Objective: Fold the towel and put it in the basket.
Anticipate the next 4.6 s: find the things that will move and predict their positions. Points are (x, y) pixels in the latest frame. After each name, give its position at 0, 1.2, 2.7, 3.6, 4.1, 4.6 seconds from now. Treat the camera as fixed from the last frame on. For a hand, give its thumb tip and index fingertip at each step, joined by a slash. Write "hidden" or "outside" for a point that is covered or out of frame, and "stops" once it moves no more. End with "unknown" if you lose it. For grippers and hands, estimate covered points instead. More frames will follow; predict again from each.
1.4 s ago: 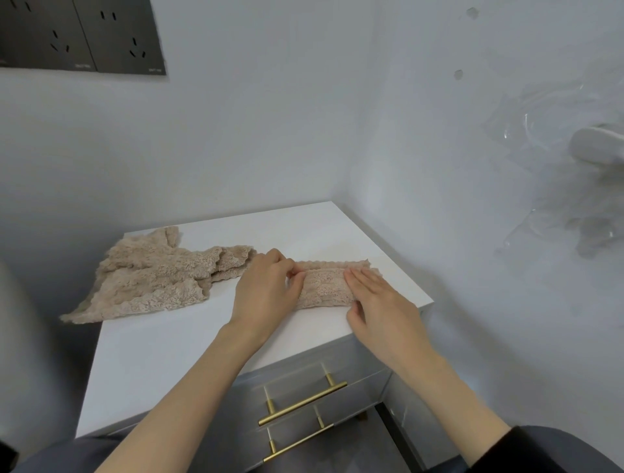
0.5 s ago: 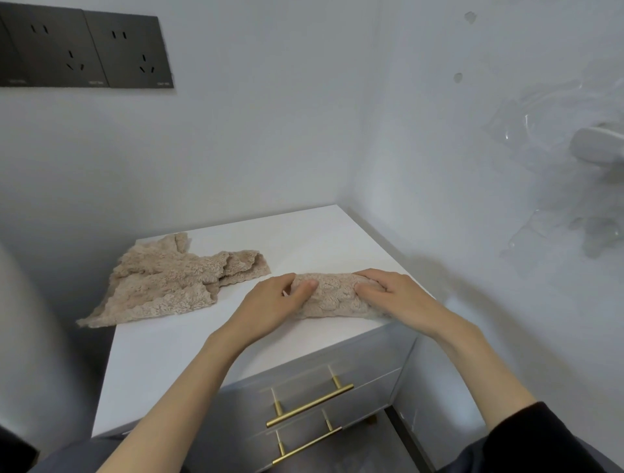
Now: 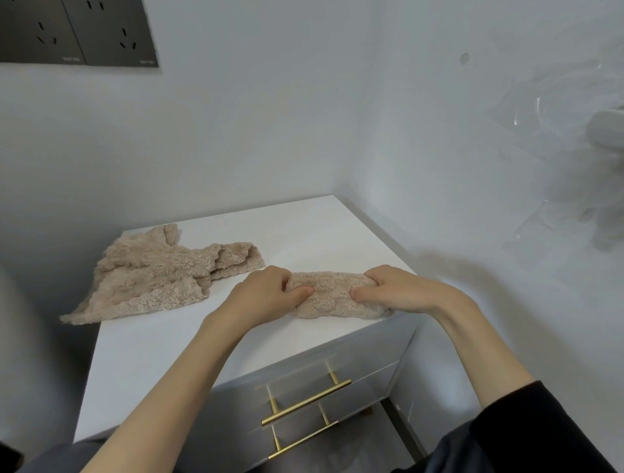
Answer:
beige textured towel: (336, 295) (557, 422) outside outside outside outside
left hand: (312, 285)/(278, 294) (513, 359)/(503, 348) outside outside outside (475, 390)/(497, 373)
right hand: (349, 294)/(370, 294) (554, 408)/(538, 366) outside outside outside (572, 465)/(550, 437)

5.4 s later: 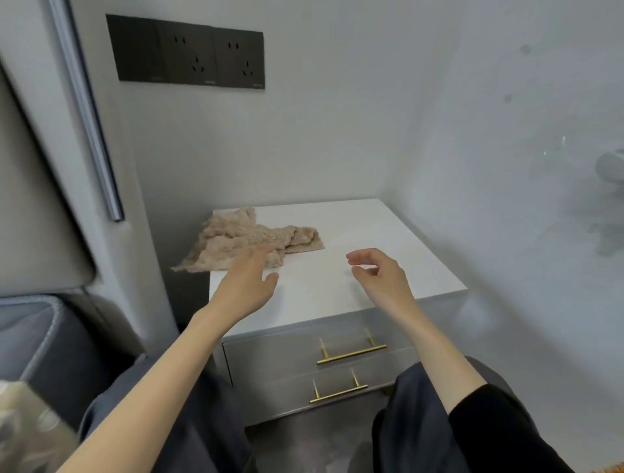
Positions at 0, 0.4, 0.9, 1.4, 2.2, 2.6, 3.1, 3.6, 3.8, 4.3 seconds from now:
beige textured towel: (244, 240) (241, 242) (244, 249) (319, 251) (320, 283) (326, 273) (331, 271) (328, 254) (325, 237) (328, 266)
left hand: (275, 271)/(274, 243) (260, 257)/(268, 240) (273, 264)/(268, 267) (318, 255)/(325, 259) (292, 275)/(250, 268) (266, 231)/(255, 239) (275, 244)/(265, 215) (261, 217)/(266, 214) (254, 201)/(259, 202) (263, 218)/(263, 224)
right hand: (355, 265)/(345, 255) (325, 257)/(317, 241) (312, 240)/(310, 237) (398, 235)/(396, 233) (348, 244)/(373, 262) (387, 246)/(388, 245) (391, 239)/(386, 218) (399, 228)/(395, 219) (408, 212)/(407, 213) (395, 220)/(397, 224)

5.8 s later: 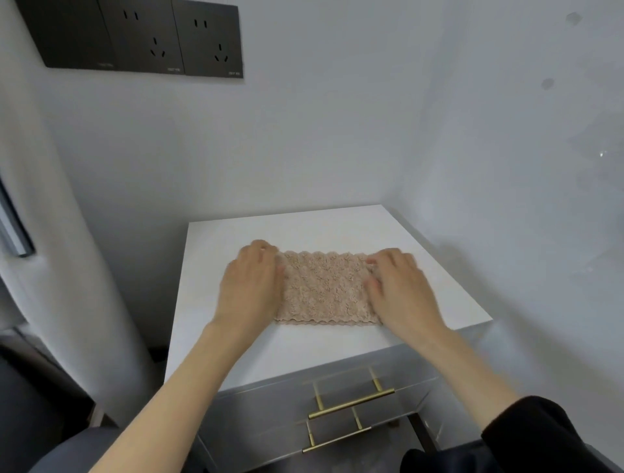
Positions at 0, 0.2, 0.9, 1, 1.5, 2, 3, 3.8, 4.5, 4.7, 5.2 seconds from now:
beige textured towel: (327, 288) (326, 287) (330, 288) (331, 288) (343, 289) (345, 290) (352, 272) (354, 270) stops
left hand: (275, 258)/(271, 250) (315, 268)/(314, 244) (286, 270)/(273, 249) (282, 270)/(263, 249) (295, 252)/(288, 236) (300, 265)/(290, 273) (348, 317)/(341, 310) (335, 306)/(328, 305) (335, 286)/(301, 297) (326, 282)/(301, 298) (324, 297)/(340, 290)
right hand: (370, 272)/(370, 258) (330, 270)/(327, 244) (371, 281)/(374, 256) (376, 283)/(383, 259) (397, 286)/(414, 278) (422, 251)/(415, 254) (367, 319)/(369, 311) (395, 307)/(385, 298) (355, 317)/(346, 288) (357, 329)/(351, 298) (394, 307)/(370, 277)

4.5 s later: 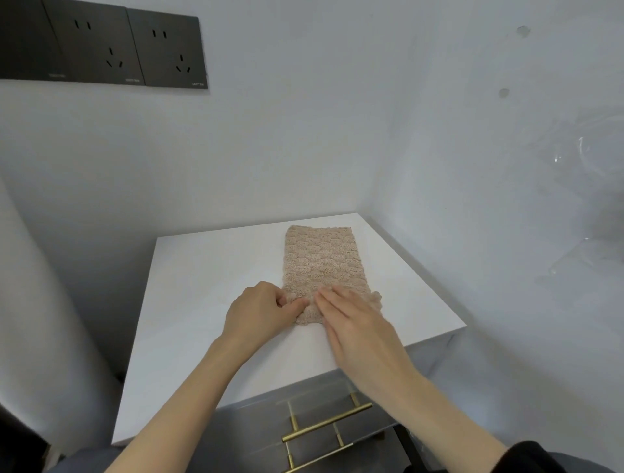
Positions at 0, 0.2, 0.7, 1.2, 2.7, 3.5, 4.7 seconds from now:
beige textured towel: (326, 274) (326, 274) (326, 277) (327, 276) (327, 285) (325, 291) (323, 289)
left hand: (307, 298)/(272, 312) (298, 295)/(271, 313) (296, 311)/(312, 302) (288, 297)/(294, 301) (295, 308)/(313, 292) (289, 289)/(278, 308) (295, 318)/(305, 285)
right hand: (329, 330)/(318, 300) (331, 342)/(324, 310) (368, 318)/(343, 288) (370, 299)/(360, 301) (363, 318)/(341, 290) (362, 291)/(366, 295) (366, 312)/(346, 283)

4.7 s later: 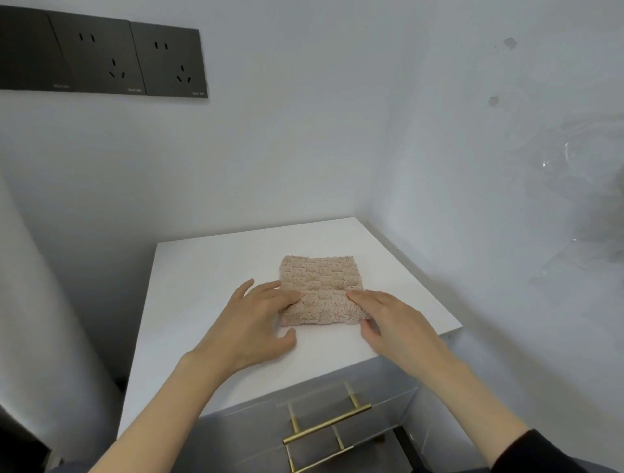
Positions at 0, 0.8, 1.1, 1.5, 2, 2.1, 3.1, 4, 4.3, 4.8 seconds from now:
beige textured towel: (322, 292) (323, 305) (323, 300) (321, 302) (322, 303) (322, 307) (318, 306) outside outside outside
left hand: (294, 321)/(304, 289) (289, 296)/(273, 313) (289, 297)/(273, 312) (294, 292)/(287, 284) (299, 313)/(305, 293) (302, 307)/(303, 304) (302, 297)/(280, 305) (570, 337)/(533, 326) outside outside
right hand: (364, 315)/(344, 285) (364, 300)/(352, 277) (331, 346)/(311, 305) (355, 319)/(342, 282) (356, 309)/(336, 286) (356, 304)/(338, 289) (350, 300)/(356, 302) (612, 407)/(591, 372) outside outside

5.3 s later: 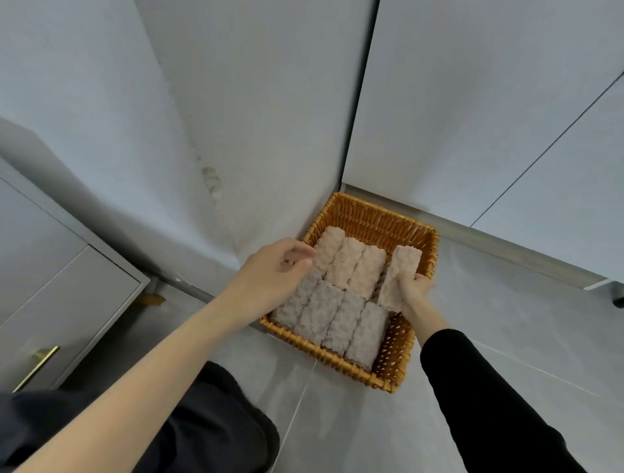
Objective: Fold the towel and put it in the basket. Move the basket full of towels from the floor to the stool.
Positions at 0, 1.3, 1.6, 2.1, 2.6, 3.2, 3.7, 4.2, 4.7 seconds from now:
beige textured towel: (400, 277) (389, 279) stops
left hand: (312, 254)/(322, 250) (302, 274)/(313, 272) (293, 261)/(306, 255) (56, 244)/(78, 215) unknown
right hand: (401, 277)/(411, 276) (383, 284)/(380, 283) (357, 258)/(353, 241) (193, 252)/(170, 232) outside outside unknown

